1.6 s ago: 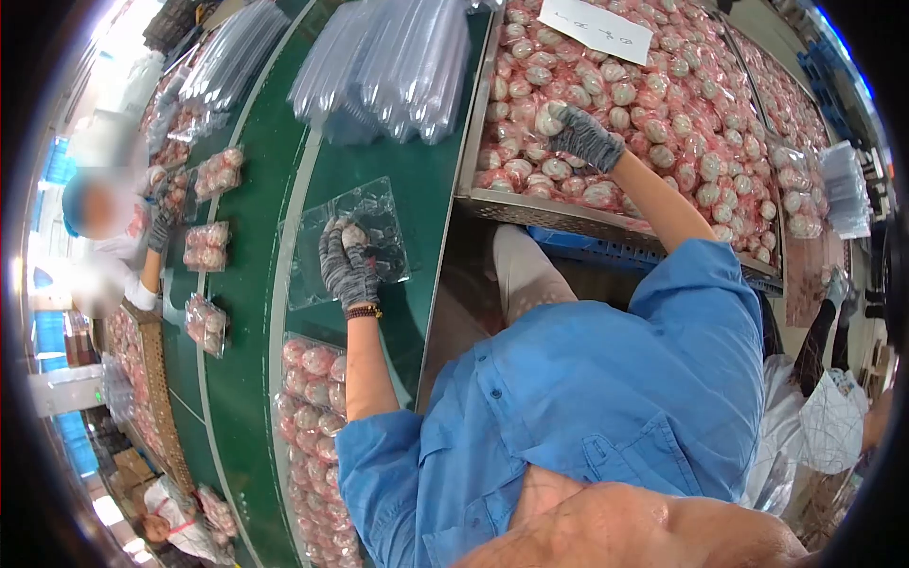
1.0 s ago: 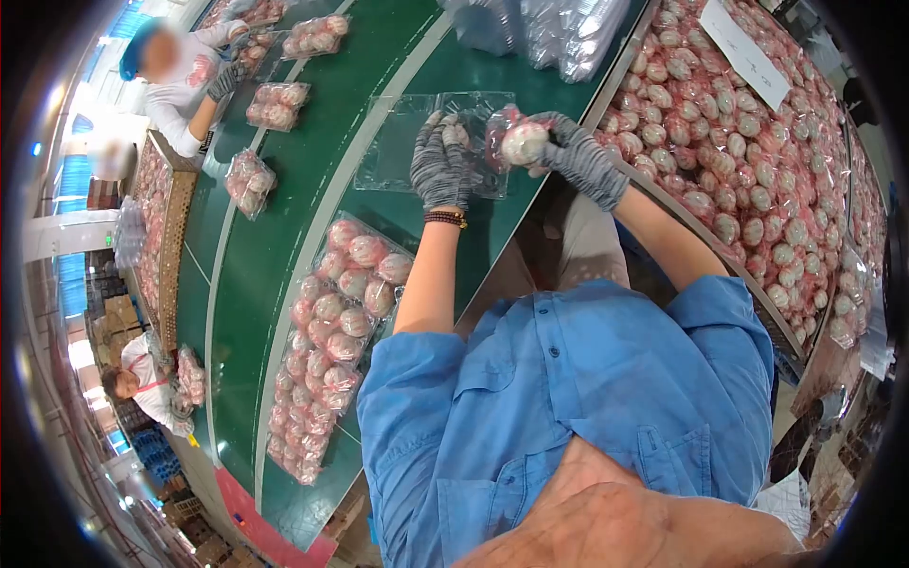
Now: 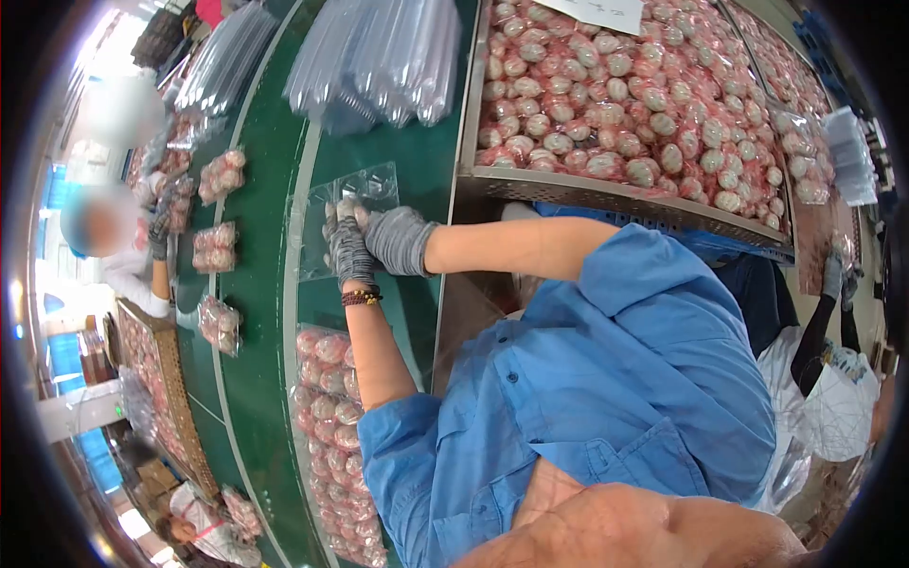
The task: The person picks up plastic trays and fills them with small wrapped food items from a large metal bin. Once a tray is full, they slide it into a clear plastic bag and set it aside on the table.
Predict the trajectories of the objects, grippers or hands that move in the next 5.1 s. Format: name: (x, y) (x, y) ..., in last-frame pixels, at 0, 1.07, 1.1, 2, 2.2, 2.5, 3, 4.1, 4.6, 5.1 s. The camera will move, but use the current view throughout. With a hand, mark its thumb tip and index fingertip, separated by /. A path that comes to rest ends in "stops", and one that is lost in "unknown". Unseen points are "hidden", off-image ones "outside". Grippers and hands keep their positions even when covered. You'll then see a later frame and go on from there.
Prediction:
clear plastic clamshell tray: (348, 220) (346, 222) (346, 221) (338, 232) stops
egg in red-printed wrapper: hidden hidden hidden (392, 169) (369, 198) (357, 207) (353, 210) (382, 185) (384, 177) (387, 177)
left hand: (345, 205)/(344, 202) (371, 214)/(347, 200) (370, 214)/(346, 201) (373, 213)/(343, 202) (379, 216)/(333, 203) (376, 213)/(338, 208) (368, 213)/(341, 210) stops
right hand: (380, 251)/(369, 227) (533, 127)/(535, 107) (530, 121)/(533, 102) (400, 171)/(380, 173) (363, 198)/(355, 186) (359, 228)/(351, 193) (374, 230)/(342, 188) (379, 198)/(367, 181) (377, 169)/(371, 179) (383, 164)/(376, 170)

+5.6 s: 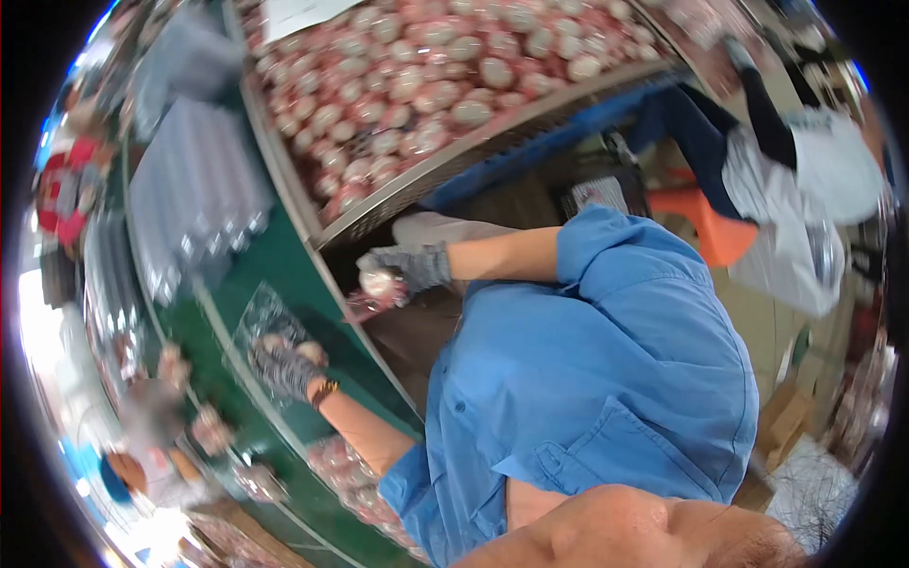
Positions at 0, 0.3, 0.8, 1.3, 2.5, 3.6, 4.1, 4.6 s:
clear plastic clamshell tray: (278, 341) (278, 342) (270, 347) (272, 339) (266, 358) (263, 375) (268, 358) (266, 362)
egg in red-printed wrapper: (376, 284) (545, 228) (603, 192) hidden hidden hidden hidden hidden
egg in red-printed wrapper: hidden hidden hidden hidden (321, 141) (273, 338) stops
left hand: (272, 344)/(257, 340) (267, 348)/(255, 337) (261, 351)/(252, 343) (271, 346)/(259, 336) (265, 346)/(253, 342) (254, 357)/(249, 348) (260, 347)/(256, 334) (260, 348)/(255, 342)
right hand: (365, 263)/(369, 279) (548, 216)/(542, 223) (607, 242)/(603, 244) (526, 150)/(521, 137) (331, 171)/(326, 152) (288, 345)/(260, 338) (276, 344)/(266, 337) (283, 342)/(273, 330)

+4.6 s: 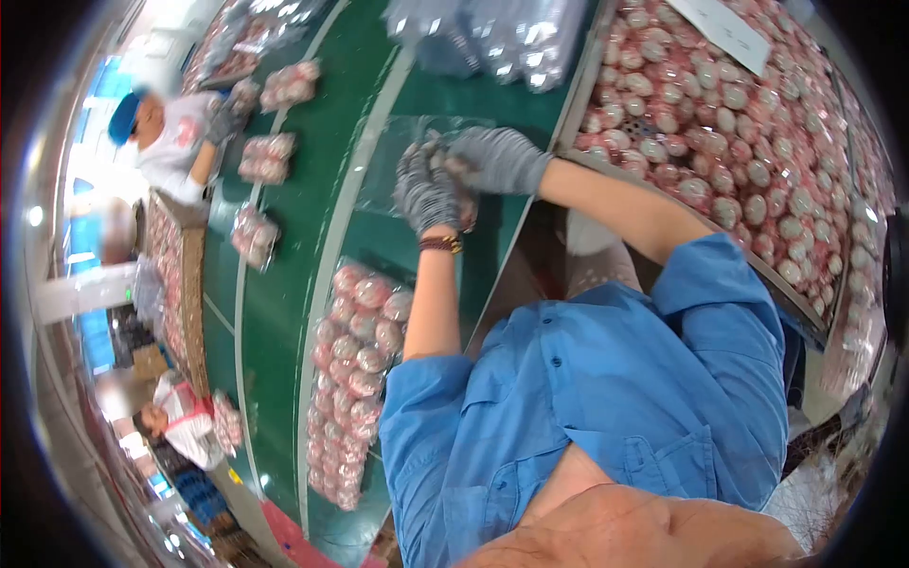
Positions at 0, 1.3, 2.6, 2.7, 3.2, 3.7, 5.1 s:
clear plastic clamshell tray: (423, 170) (437, 162) (437, 164) (436, 166) (412, 192) (429, 170) (437, 169)
egg in red-printed wrapper: hidden hidden hidden hidden hidden (640, 127) (649, 361)
left hand: (435, 157)/(433, 147) (443, 154)/(432, 150) (444, 155)/(432, 145) (449, 156)/(441, 147) (453, 170)/(431, 165) (449, 154)/(432, 147) (441, 150)/(424, 147)
right hand: (463, 177)/(462, 158) (722, 140)/(706, 135) (641, 129)/(633, 119) (626, 119)/(612, 108) (632, 119)/(622, 86) (663, 126)/(639, 106) (648, 367)/(649, 365)

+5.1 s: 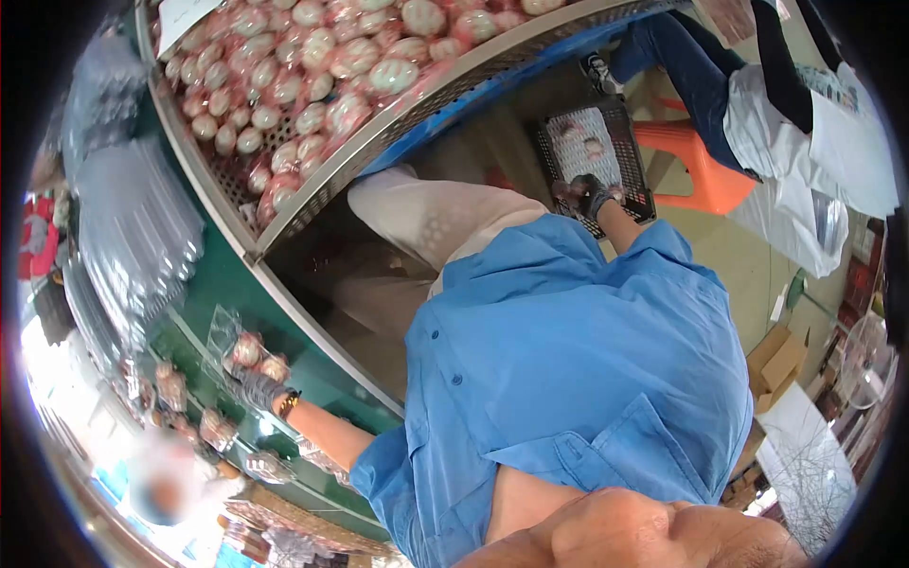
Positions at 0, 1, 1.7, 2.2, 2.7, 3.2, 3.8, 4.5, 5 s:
clear plastic clamshell tray: (244, 361) (237, 366) (238, 378) (237, 388) (234, 386) (228, 377) stops
egg in red-printed wrapper: hidden hidden (187, 244) (198, 327) (221, 334) (230, 330) stops
egg in red-printed wrapper: hidden hidden hidden hidden hidden hidden hidden (223, 121) (188, 313)
left hand: (227, 360)/(227, 359) (228, 361)/(226, 361) (229, 363)/(224, 362) (227, 366)/(223, 367) (228, 366)/(216, 373) (234, 363)/(206, 357) (238, 355)/(220, 342) stops
right hand: (576, 199)/(575, 194) (300, 64)/(285, 49) (170, 228)/(174, 245) (189, 327)/(191, 314) (230, 338)/(210, 334) (233, 333)/(223, 323) (219, 184)/(213, 177) (242, 111)/(236, 107) (177, 308)/(175, 292)

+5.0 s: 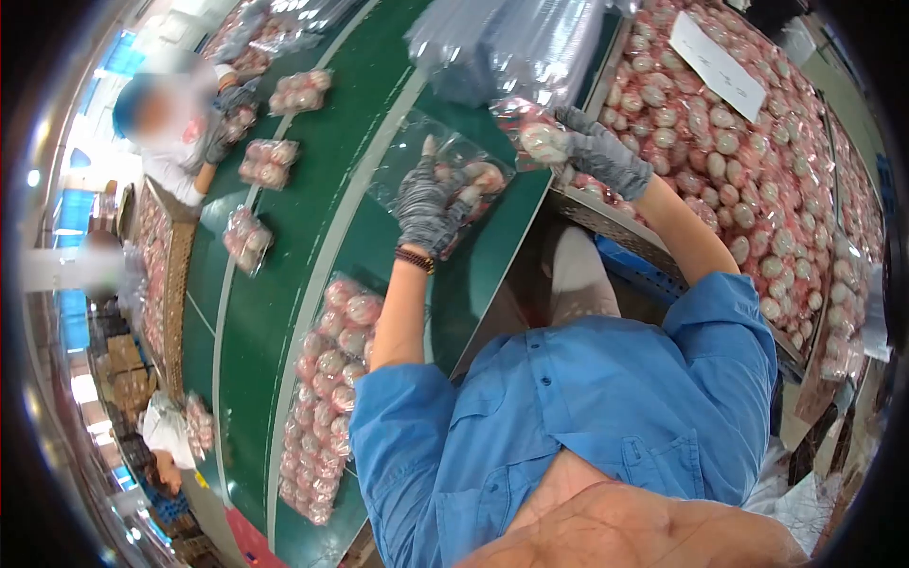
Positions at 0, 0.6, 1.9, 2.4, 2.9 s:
clear plastic clamshell tray: (440, 180) (431, 181) (437, 181) (439, 182) (421, 193)
egg in red-printed wrapper: (541, 141) (464, 140) (459, 150) (458, 153) (445, 153)
left hand: (468, 194)/(468, 166) (473, 192)/(472, 167) (469, 197)/(465, 158) (470, 194)/(469, 165) (476, 164)/(465, 149)
right hand: (558, 132)/(541, 116) (478, 152)/(456, 119) (457, 157)/(469, 152) (480, 146)/(465, 125) (485, 199)/(468, 125)

